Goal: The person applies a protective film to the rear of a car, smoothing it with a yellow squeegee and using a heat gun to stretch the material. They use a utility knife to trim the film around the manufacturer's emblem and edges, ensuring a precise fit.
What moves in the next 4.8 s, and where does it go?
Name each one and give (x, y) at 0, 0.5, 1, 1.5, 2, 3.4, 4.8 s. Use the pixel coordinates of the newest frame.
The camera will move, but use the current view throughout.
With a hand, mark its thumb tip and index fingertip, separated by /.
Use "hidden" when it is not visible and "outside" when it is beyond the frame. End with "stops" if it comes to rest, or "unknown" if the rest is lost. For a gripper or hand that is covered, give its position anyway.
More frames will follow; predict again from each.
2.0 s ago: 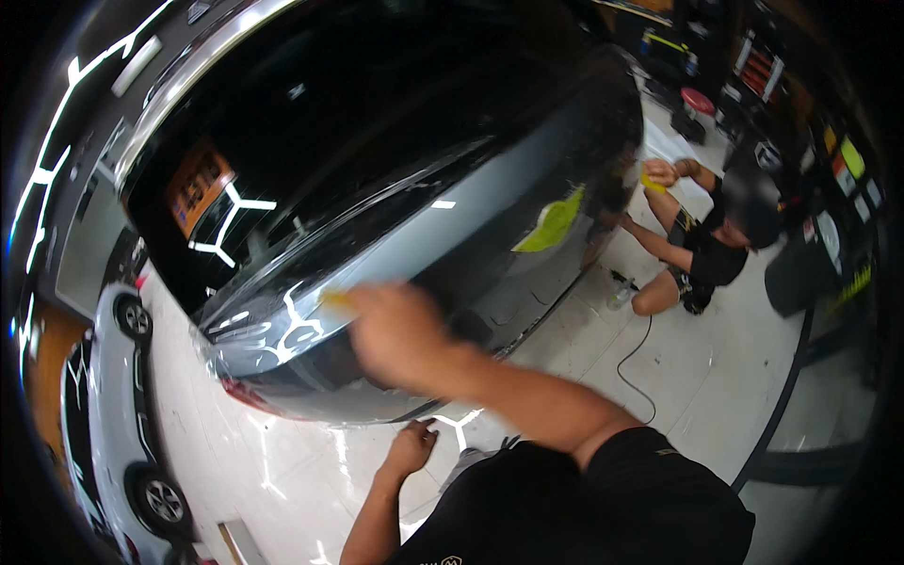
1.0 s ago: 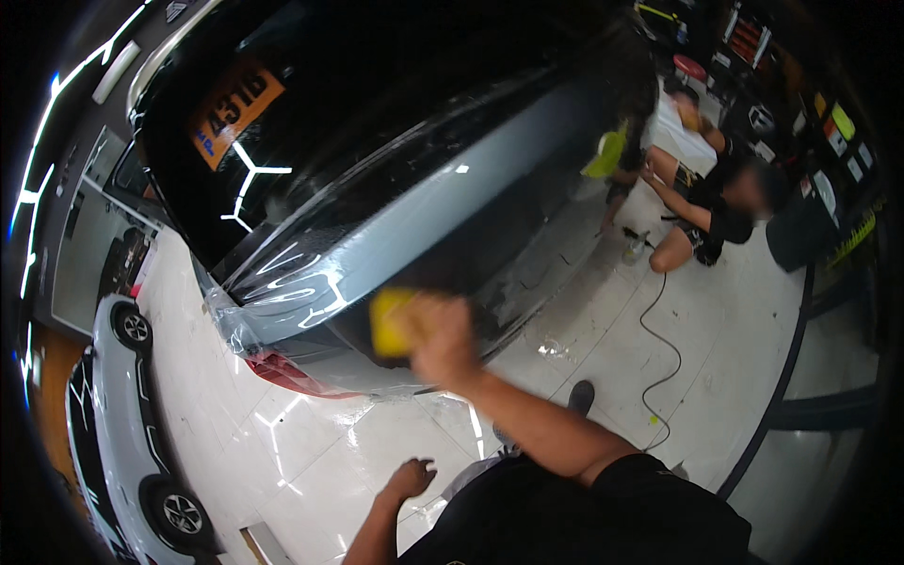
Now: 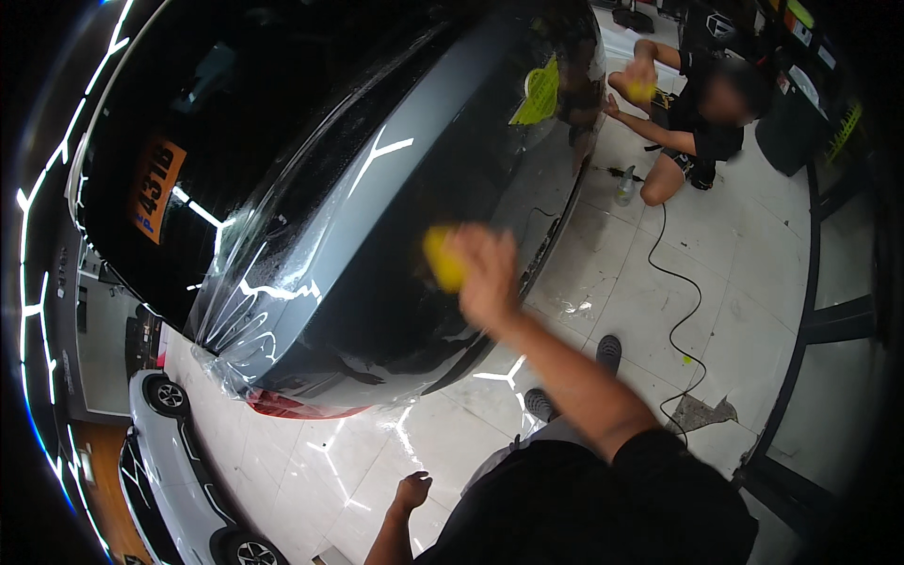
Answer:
yellow squeegee: (445, 257) (462, 256) (496, 214) (566, 290) (550, 351) (517, 271) (438, 383)
left hand: (433, 482)/(431, 478) (444, 475)/(444, 467) (465, 491)/(466, 485) (503, 467)/(500, 462) (492, 422)/(490, 425) (410, 515)/(415, 508) (397, 536)/(398, 534)
right hand: (472, 259)/(454, 234) (480, 265)/(460, 242) (511, 234)/(490, 207) (569, 301)/(562, 283) (552, 364)/(553, 347) (510, 284)/(512, 263) (428, 376)/(434, 365)

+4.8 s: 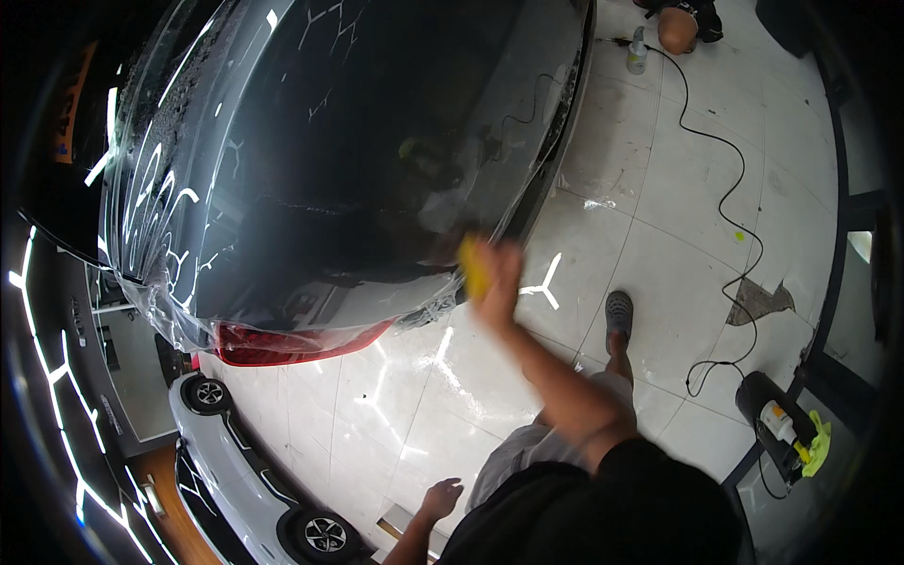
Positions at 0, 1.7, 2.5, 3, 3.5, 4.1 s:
yellow squeegee: (475, 266) (363, 173) (331, 136) (476, 157) (504, 251) (520, 247)
left hand: (458, 488)/(459, 485) (474, 464)/(478, 456) (474, 454)/(476, 447) (467, 461)/(470, 456) (449, 459)/(454, 456) (435, 444)/(440, 441)
right hand: (459, 259)/(464, 242) (394, 185)/(362, 132) (371, 141)/(306, 116) (479, 174)/(465, 138) (499, 257)/(497, 233) (515, 257)/(523, 233)

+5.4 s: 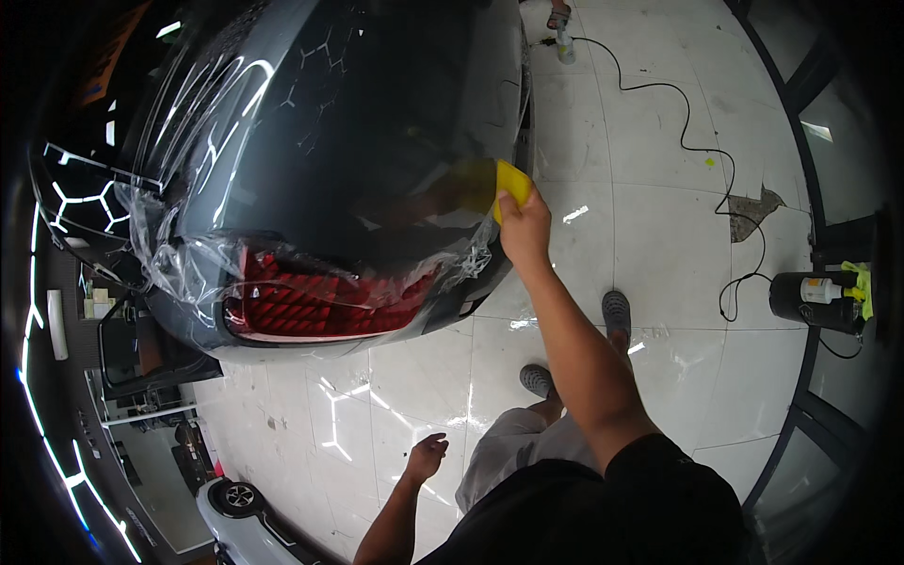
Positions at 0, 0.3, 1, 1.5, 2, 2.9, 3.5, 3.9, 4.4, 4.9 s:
yellow squeegee: (511, 191) (427, 261) (370, 168) (421, 134) (410, 227) (447, 339) (479, 183) (438, 158) (576, 129) hidden
left hand: (445, 444)/(444, 438) (464, 453)/(462, 445) (491, 437)/(494, 429) (475, 437)/(477, 433) (483, 454)/(487, 449) (463, 470)/(466, 461) (497, 464)/(497, 459) (531, 417)/(527, 411) (557, 227)/(536, 211) (595, 164)/(581, 157)
right hand: (503, 192)/(508, 183) (423, 272)/(426, 242) (387, 170)/(342, 164) (451, 147)/(395, 121) (440, 239)/(389, 203) (452, 331)/(441, 314) (480, 202)/(484, 165) (452, 186)/(444, 135) (579, 138)/(571, 119) (720, 215)/(720, 219)

